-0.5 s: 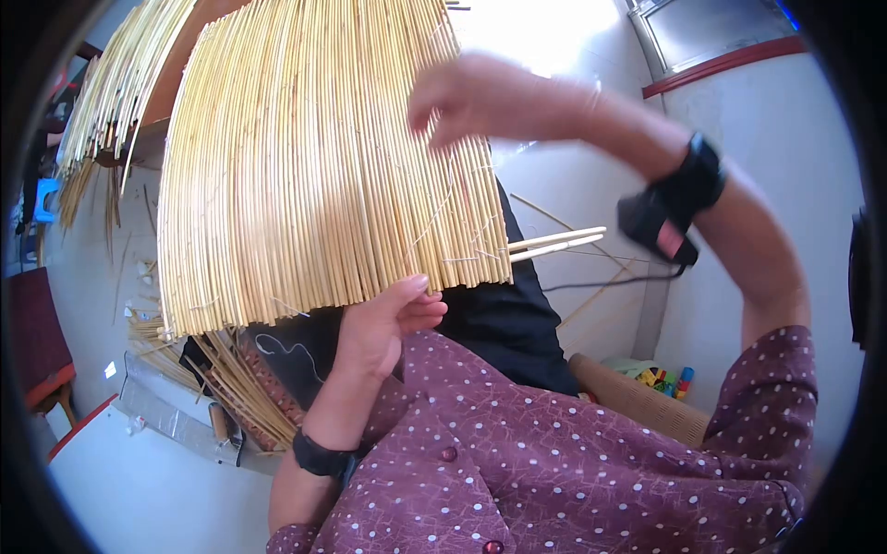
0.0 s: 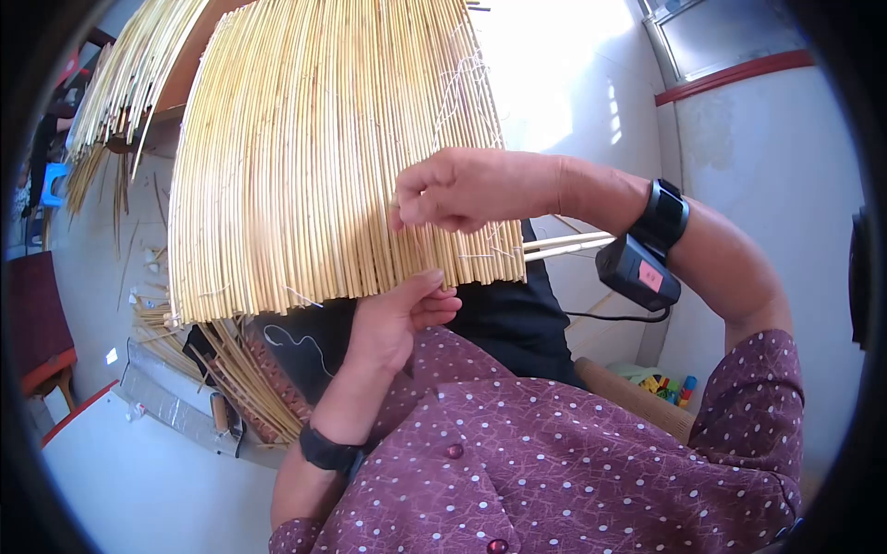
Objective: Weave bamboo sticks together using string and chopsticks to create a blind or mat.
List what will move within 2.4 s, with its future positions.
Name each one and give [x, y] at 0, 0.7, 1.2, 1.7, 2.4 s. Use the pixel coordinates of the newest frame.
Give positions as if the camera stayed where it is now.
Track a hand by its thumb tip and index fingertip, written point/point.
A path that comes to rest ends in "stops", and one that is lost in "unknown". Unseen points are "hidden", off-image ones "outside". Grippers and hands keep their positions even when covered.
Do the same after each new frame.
white string: [449, 111] [441, 124] [449, 132] [454, 134] hidden
left hand: [429, 275]/[438, 280] [436, 264]/[444, 268] [439, 265]/[446, 264] [401, 273]/[407, 257] [409, 276]/[406, 250]
right hand: [409, 219]/[437, 229] [442, 231]/[415, 222] [458, 270]/[409, 245] [465, 270]/[411, 246] unknown

